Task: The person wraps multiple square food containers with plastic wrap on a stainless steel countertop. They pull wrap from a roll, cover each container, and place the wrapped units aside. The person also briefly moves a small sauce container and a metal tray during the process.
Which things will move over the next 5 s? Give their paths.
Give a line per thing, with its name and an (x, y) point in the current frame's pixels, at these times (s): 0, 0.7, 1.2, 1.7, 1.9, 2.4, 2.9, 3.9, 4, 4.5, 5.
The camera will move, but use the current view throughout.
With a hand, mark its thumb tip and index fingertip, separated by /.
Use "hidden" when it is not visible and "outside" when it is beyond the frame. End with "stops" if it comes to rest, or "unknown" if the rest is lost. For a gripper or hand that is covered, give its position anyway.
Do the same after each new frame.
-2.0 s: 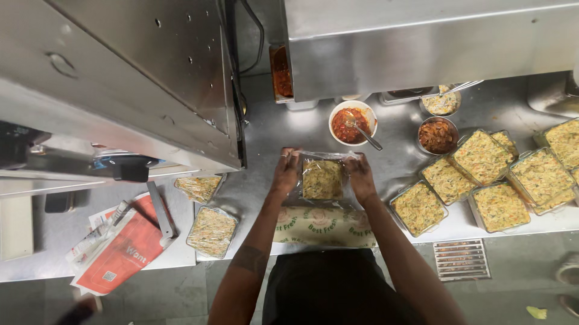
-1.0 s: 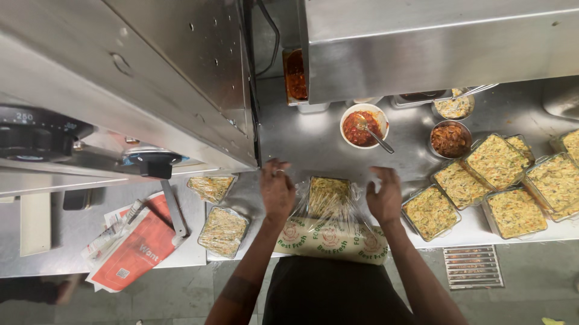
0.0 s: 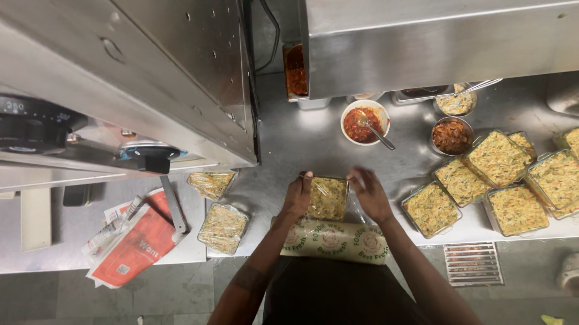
square glass container of yellow food: (327, 199) (316, 230) (313, 249) (311, 241) (306, 197) (313, 184) (351, 226) (314, 218) (319, 222) (400, 315) (260, 322)
roll of plastic wrap with green print: (331, 241) (342, 211) (311, 190) (310, 174) (331, 231) (327, 233) (306, 261) (344, 220) (347, 222) (306, 201) (306, 201)
left hand: (309, 173)/(311, 178) (285, 204)/(292, 208) (287, 219)/(290, 224) (294, 215)/(295, 214) (285, 195)/(289, 192) (282, 174)/(284, 164) (318, 204)/(320, 192) (288, 177)/(285, 205) (289, 180)/(290, 208) (361, 244)/(360, 235) (223, 283)/(231, 277)
right hand: (353, 177)/(349, 170) (372, 202)/(382, 184) (361, 178)/(359, 166) (366, 158)/(366, 152) (397, 203)/(390, 198) (368, 206)/(374, 188) (353, 179)/(349, 194) (354, 216)/(346, 194) (343, 202)/(348, 184) (285, 173)/(301, 177) (311, 170)/(318, 157)

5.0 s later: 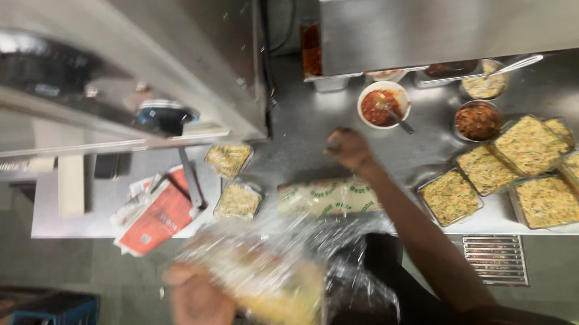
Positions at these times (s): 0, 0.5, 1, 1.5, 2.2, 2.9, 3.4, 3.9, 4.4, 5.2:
square glass container of yellow food: (267, 284) (343, 254) (324, 203) (341, 180) (357, 198) (381, 187) (381, 192) (280, 163) (250, 150) (222, 159)
roll of plastic wrap with green print: (329, 197) (329, 197) (329, 197) (329, 197) (329, 197) (329, 197) (329, 197) (335, 183) (329, 179) (335, 182)
left hand: (233, 252)/(241, 249) (316, 202)/(308, 218) (276, 169)/(292, 157) (294, 175)/(316, 166) (319, 161)/(333, 171) (334, 166)/(351, 164) (342, 169)/(347, 177) (249, 170)/(262, 171) (234, 160)/(226, 158) (192, 166)/(199, 163)
right hand: (324, 153)/(331, 141) (330, 218)/(294, 193) (413, 141)/(395, 125) (375, 184)/(360, 141) (486, 171)/(482, 121) (405, 171)/(386, 152) (410, 181)/(397, 171) (389, 190)/(369, 177) (406, 190)/(382, 188) (402, 195)/(382, 199)

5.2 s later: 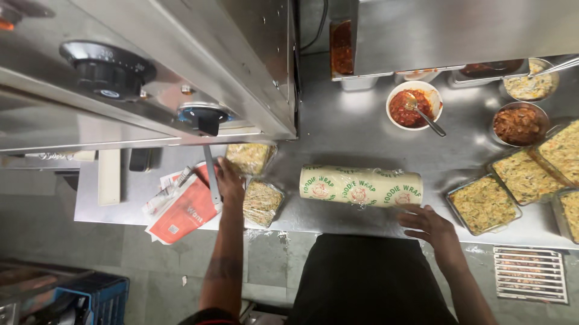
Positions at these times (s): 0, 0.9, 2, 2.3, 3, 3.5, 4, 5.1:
roll of plastic wrap with green print: (360, 187) (360, 187) (344, 194) (358, 223) (357, 223) (358, 218) stops
square glass container of yellow food: (483, 205) (483, 205) (485, 198) (429, 185) (404, 158) stops
left hand: (220, 162)/(227, 160) (226, 147)/(231, 160) (339, 219)/(341, 173) (357, 247)/(361, 207) (370, 246)/(362, 216) (363, 229)/(357, 217) (360, 225)/(371, 214) (352, 236)/(353, 224)
right hand: (430, 207)/(407, 209) (420, 211)/(404, 213) (442, 218)/(511, 202) (418, 199)/(457, 175) (404, 197)/(429, 162) (403, 177)/(442, 157) (398, 199)/(424, 176) (368, 227)/(365, 216)

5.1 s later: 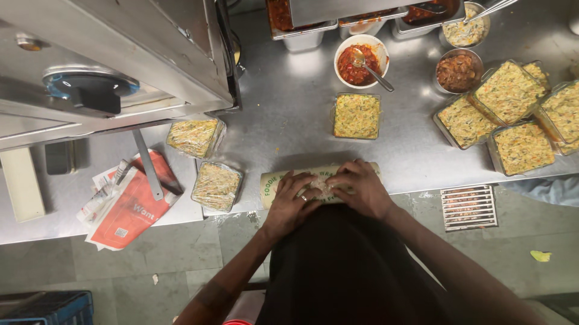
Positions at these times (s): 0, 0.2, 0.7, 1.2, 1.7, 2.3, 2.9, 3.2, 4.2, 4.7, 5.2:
roll of plastic wrap with green print: (320, 184) (320, 184) (324, 194) (328, 190) (328, 180) (308, 169) (306, 175) (303, 185) (321, 188) (308, 171) (300, 169)
left hand: (320, 205)/(319, 194) (317, 199)/(317, 194) (303, 163)/(303, 164) (296, 163)/(297, 167) (284, 155)/(286, 157) (275, 140)/(275, 141) (263, 138)/(272, 140) (261, 138)/(269, 140) (314, 142)/(316, 149) (281, 143)/(290, 143) (246, 161)/(259, 157)
right hand: (334, 193)/(330, 183) (333, 189)/(329, 179) (334, 197)/(332, 163) (346, 170)/(347, 167) (370, 173)/(369, 165) (315, 213)/(339, 181) (297, 132)/(303, 100) (302, 131)/(301, 128) (362, 182)/(359, 152) (286, 116)/(283, 100) (290, 141)/(290, 119)

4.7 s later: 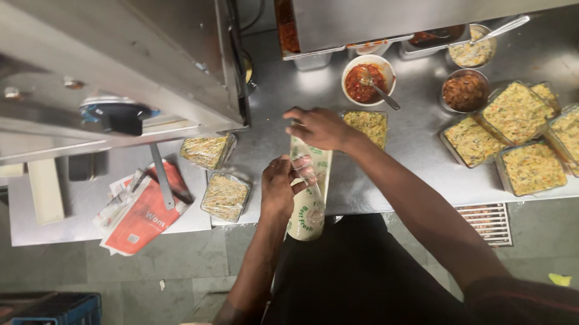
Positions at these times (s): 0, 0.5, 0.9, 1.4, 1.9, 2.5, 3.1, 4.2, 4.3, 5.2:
roll of plastic wrap with green print: (310, 185) (303, 182) (303, 178) (312, 177) (326, 185) (338, 202) (338, 201) (344, 205) (342, 206) (334, 198)
square glass container of yellow food: (366, 129) (366, 129) (366, 129) (366, 129) (366, 129) (359, 131) (348, 154) (342, 157) stops
left hand: (284, 157)/(294, 157) (251, 173)/(264, 170) (254, 166)/(263, 162) (257, 188)/(266, 187) (272, 160)/(272, 166) (351, 121)/(333, 99) (337, 183)/(340, 132) (334, 194)/(328, 191) (332, 190)/(328, 187) (315, 165)/(312, 161)
right hand: (290, 131)/(288, 116) (293, 156)/(293, 134) (320, 210)/(326, 196) (369, 173)/(365, 177) (396, 172)/(391, 177) (393, 188)/(388, 194) (397, 191)/(390, 197) (395, 184)/(392, 190) (395, 182)/(392, 187) (379, 183)/(378, 170)

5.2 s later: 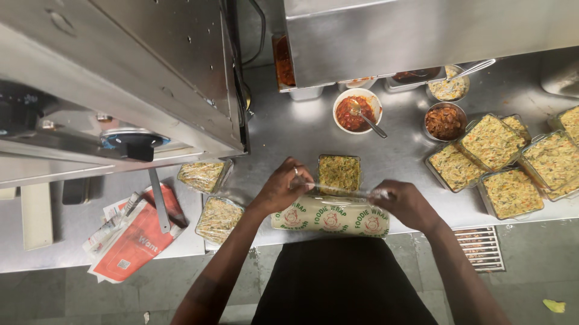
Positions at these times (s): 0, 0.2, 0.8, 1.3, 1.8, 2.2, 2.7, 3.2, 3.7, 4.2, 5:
roll of plastic wrap with green print: (330, 217) (330, 214) (333, 223) (333, 223) (333, 223) (328, 220) (311, 175) (349, 253) (323, 233) stops
square glass container of yellow food: (338, 174) (338, 174) (338, 174) (338, 174) (331, 182) (332, 177) (328, 230) (313, 167) (374, 195) (369, 208) (364, 201)
left hand: (312, 185)/(309, 181) (317, 171)/(313, 171) (319, 143)/(318, 145) (312, 169)/(318, 163) (312, 164)/(312, 165) (305, 157)/(314, 160) (307, 206)/(307, 207) (278, 173)/(283, 154) (327, 170)/(333, 166) (317, 182)/(327, 179) (315, 180)/(325, 180)
right hand: (372, 202)/(371, 190) (368, 170)/(366, 154) (370, 150)/(366, 152) (363, 171)/(359, 169) (378, 204)/(373, 189) (387, 194)/(372, 195) (357, 153)/(356, 148) (406, 208)/(403, 190) (412, 189)/(409, 172) (431, 151)/(417, 167) (408, 179)/(399, 197)

